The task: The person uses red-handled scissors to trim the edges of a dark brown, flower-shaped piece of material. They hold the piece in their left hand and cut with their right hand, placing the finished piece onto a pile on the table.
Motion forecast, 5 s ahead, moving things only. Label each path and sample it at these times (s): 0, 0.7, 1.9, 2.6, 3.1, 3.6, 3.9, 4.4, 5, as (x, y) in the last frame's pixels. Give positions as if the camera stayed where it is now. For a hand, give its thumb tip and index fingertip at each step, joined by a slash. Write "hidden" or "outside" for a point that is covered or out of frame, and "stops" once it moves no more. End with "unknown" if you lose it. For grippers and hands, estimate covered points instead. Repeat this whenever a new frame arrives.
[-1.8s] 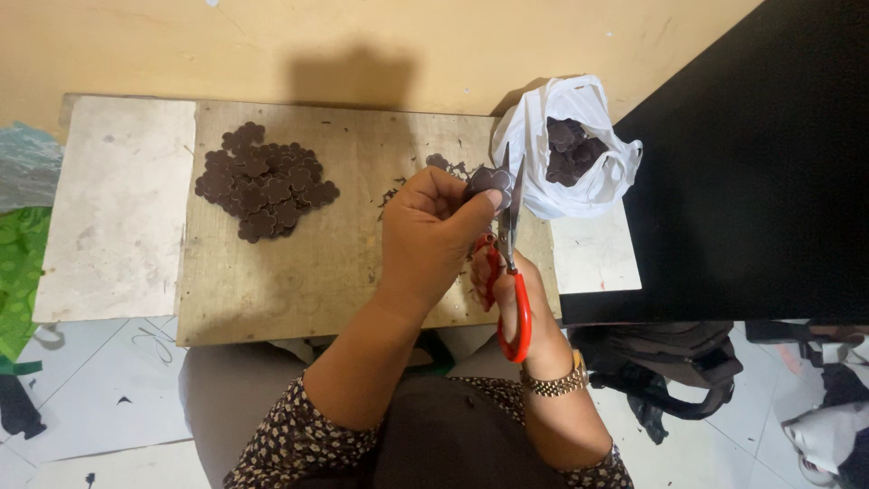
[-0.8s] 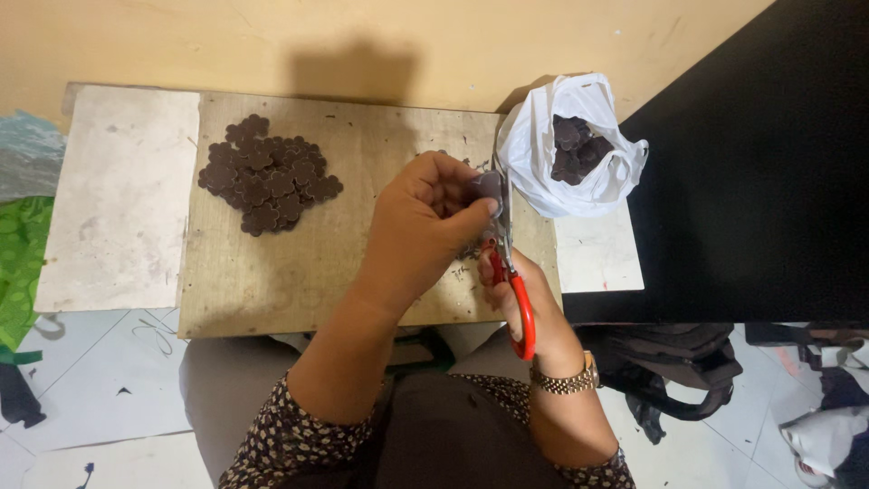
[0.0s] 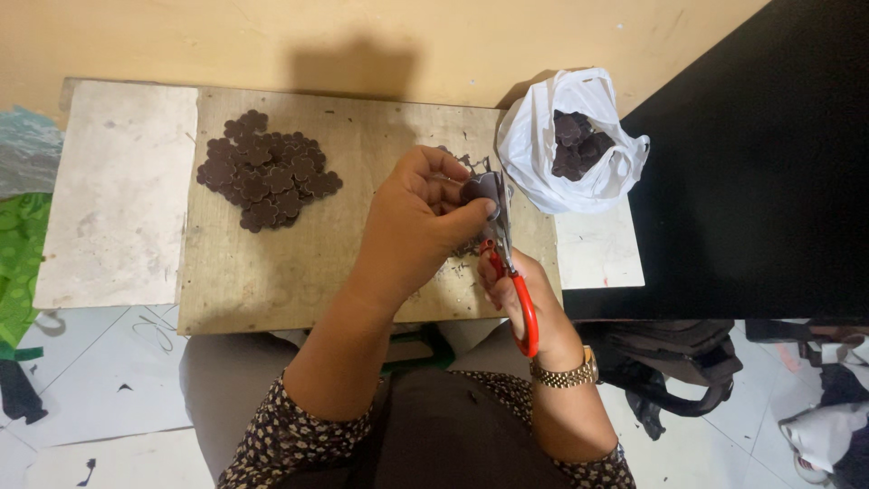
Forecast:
red-handled scissors: (505, 253) (503, 252) (508, 251) (517, 257) (519, 257) (519, 264) (518, 258) (515, 254) (509, 250)
dark brown flower-shaped piece: (482, 194) (479, 197) (493, 196) (506, 212) (510, 217) (509, 219) (507, 213) (505, 206) (495, 199)
left hand: (488, 205)/(464, 177) (485, 210)/(462, 181) (500, 201)/(491, 187) (507, 214)/(507, 209) (509, 221)/(501, 222) (504, 223)/(502, 225) (506, 218)/(502, 219) (504, 211)/(502, 211) (499, 199)/(495, 200)
right hand: (506, 287)/(490, 286) (502, 290)/(483, 279) (516, 289)/(474, 265) (521, 303)/(474, 258) (530, 298)/(475, 257) (528, 304)/(475, 258) (523, 284)/(479, 264) (515, 276)/(480, 262) (501, 270)/(482, 276)

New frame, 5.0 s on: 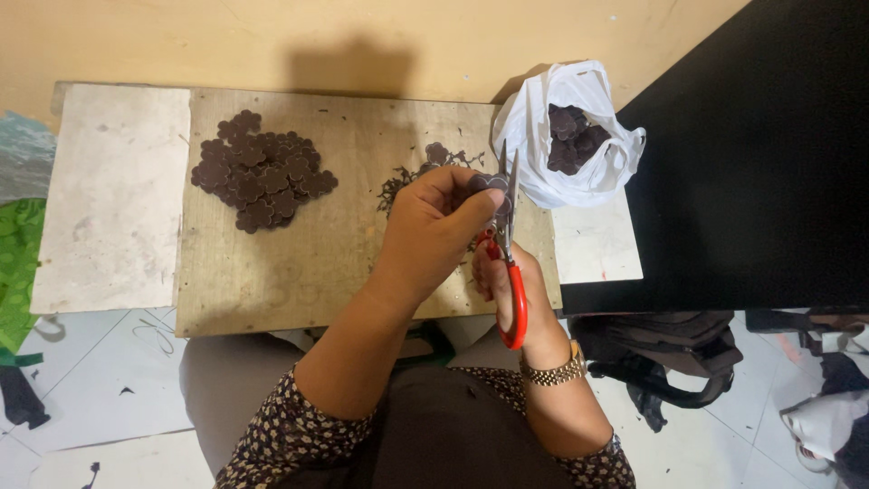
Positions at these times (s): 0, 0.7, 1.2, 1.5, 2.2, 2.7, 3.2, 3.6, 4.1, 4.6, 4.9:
dark brown flower-shaped piece: (492, 194) (483, 199) (483, 196) (484, 200) (484, 201) (480, 200) (473, 195) (473, 189) (471, 187) (474, 191) (479, 193)
left hand: (495, 195)/(491, 196) (488, 199)/(491, 199) (489, 197)/(490, 198) (488, 203)/(489, 204) (489, 201)/(490, 205) (483, 205)/(486, 204) (481, 200)/(481, 201) (481, 197)/(483, 197) (478, 194)/(479, 195) (480, 205)/(483, 206) (485, 205)/(488, 205)
right hand: (499, 266)/(480, 272) (507, 278)/(470, 270) (503, 279)/(462, 256) (504, 280)/(464, 258) (503, 279)/(468, 268) (504, 273)/(479, 281) (494, 275)/(481, 281) (491, 269)/(482, 279) (486, 266)/(481, 279) (499, 279)/(468, 278) (502, 275)/(473, 276)

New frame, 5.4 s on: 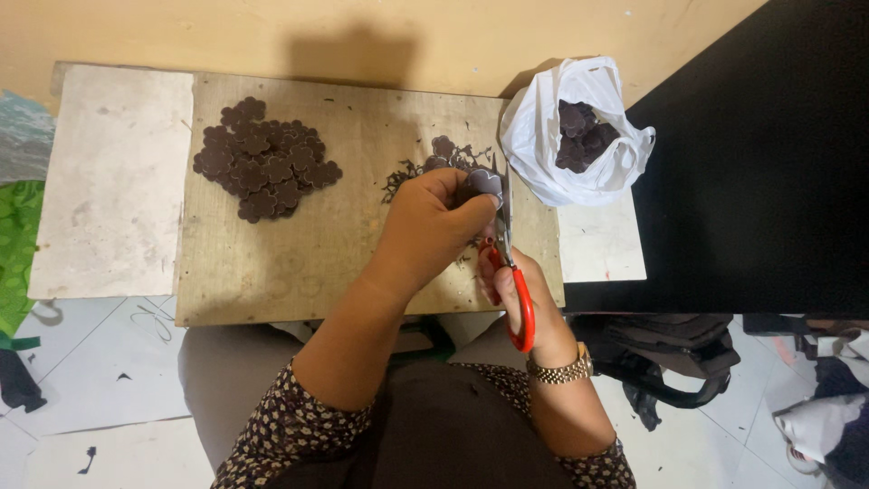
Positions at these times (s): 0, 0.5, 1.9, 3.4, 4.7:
dark brown flower-shaped piece: (483, 189) (485, 190) (496, 183) (492, 190) (508, 209)
left hand: (490, 202)/(492, 200) (489, 206)/(492, 203) (495, 196)/(494, 198) (493, 204)/(490, 203) (508, 221)/(508, 216)
right hand: (506, 273)/(480, 267) (503, 275)/(474, 258) (507, 266)/(480, 264) (509, 277)/(477, 258) (522, 291)/(479, 248)

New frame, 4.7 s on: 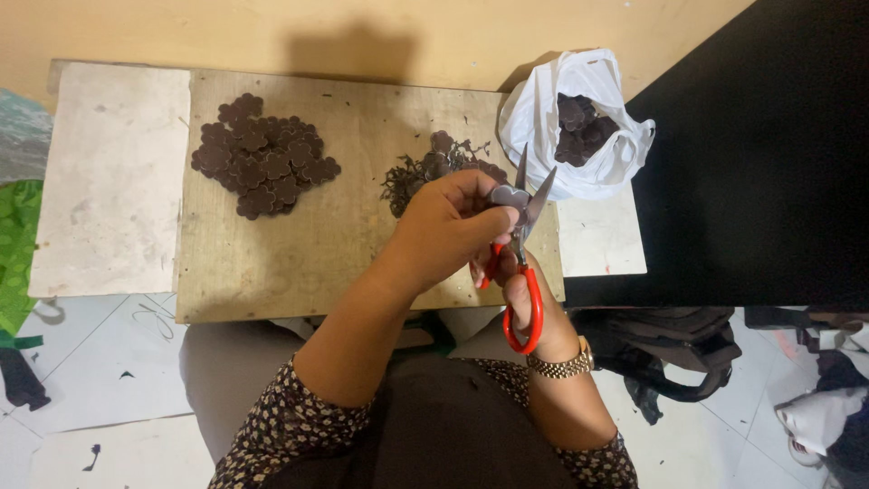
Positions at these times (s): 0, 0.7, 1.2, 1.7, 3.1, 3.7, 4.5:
dark brown flower-shaped piece: (508, 204) (508, 199) (509, 204) (502, 204) (486, 188) stops
left hand: (508, 216)/(508, 211) (509, 206)/(503, 205) (512, 208)/(502, 210) (502, 204)/(495, 202) (485, 195)/(485, 187) stops
right hand: (522, 286)/(478, 244) (518, 277)/(479, 240) (520, 262)/(483, 253) (513, 262)/(489, 269) (507, 262)/(480, 260) (507, 264)/(475, 260) (500, 262)/(471, 254)

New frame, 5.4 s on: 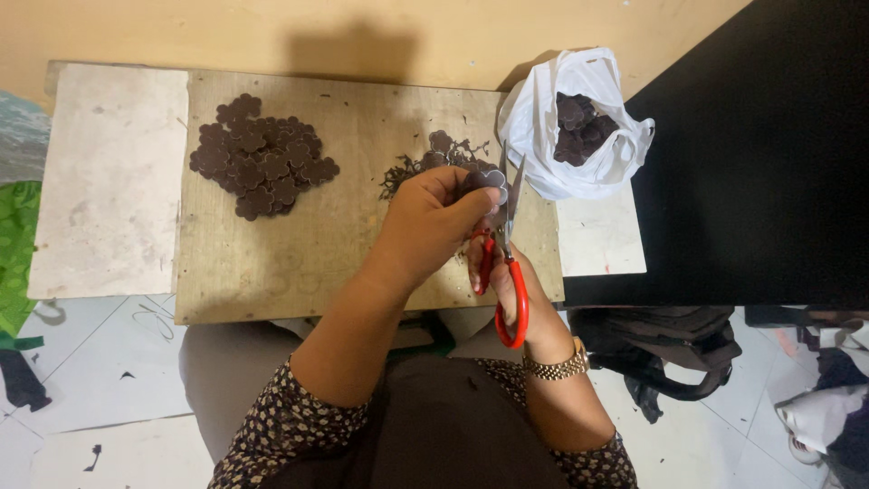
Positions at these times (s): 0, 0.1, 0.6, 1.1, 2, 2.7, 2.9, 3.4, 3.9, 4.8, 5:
red-handled scissors: (504, 243) (504, 243) (515, 227) (501, 244) (506, 240) (505, 245) (502, 245) (504, 248) (507, 250) stops
dark brown flower-shaped piece: (487, 187) (487, 187) (473, 177) (485, 178) (497, 175) (491, 179) (487, 181) (493, 186) (491, 188) (499, 201) (497, 196)
left hand: (493, 194)/(493, 198) (495, 193)/(493, 198) (480, 185)/(487, 180) (479, 188)/(480, 164) (498, 187)/(488, 164) (492, 191)/(482, 168) (487, 194)/(479, 171) (493, 201)/(486, 177) (493, 199)/(484, 180) (500, 216)/(497, 205) (502, 203)/(494, 205)
right hand: (504, 268)/(469, 261) (505, 267)/(469, 259) (493, 250)/(482, 263) (483, 273)/(466, 270) (509, 274)/(468, 257) (507, 267)/(485, 275) (504, 270)/(485, 279) (506, 276)/(475, 266) (509, 274)/(481, 276) (519, 283)/(475, 271) (523, 278)/(476, 272)

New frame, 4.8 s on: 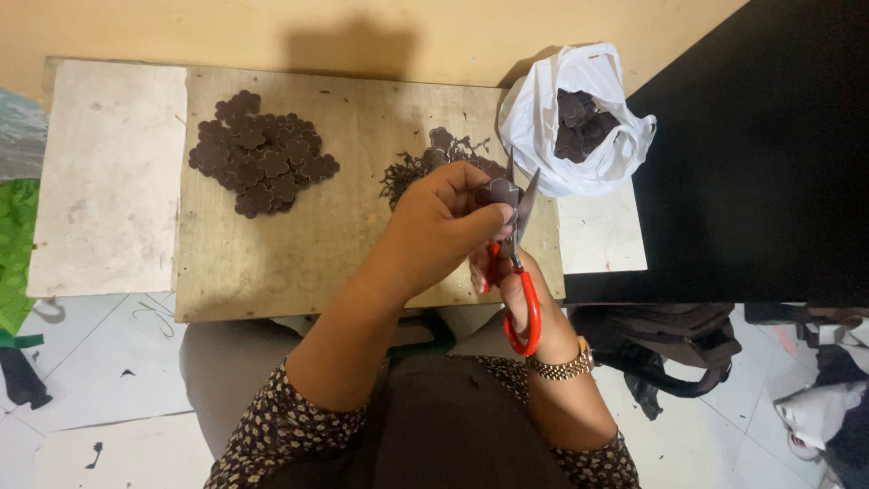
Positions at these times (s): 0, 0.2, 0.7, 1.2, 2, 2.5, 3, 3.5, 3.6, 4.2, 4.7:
right hand: (520, 281)/(476, 268) (524, 276)/(477, 269) (520, 274)/(473, 260) (519, 281)/(467, 246) (510, 288)/(467, 245) (512, 279)/(477, 272) (513, 275)/(470, 258) (521, 276)/(475, 261) (519, 271)/(474, 259) (515, 260)/(478, 249) (511, 258)/(487, 269)

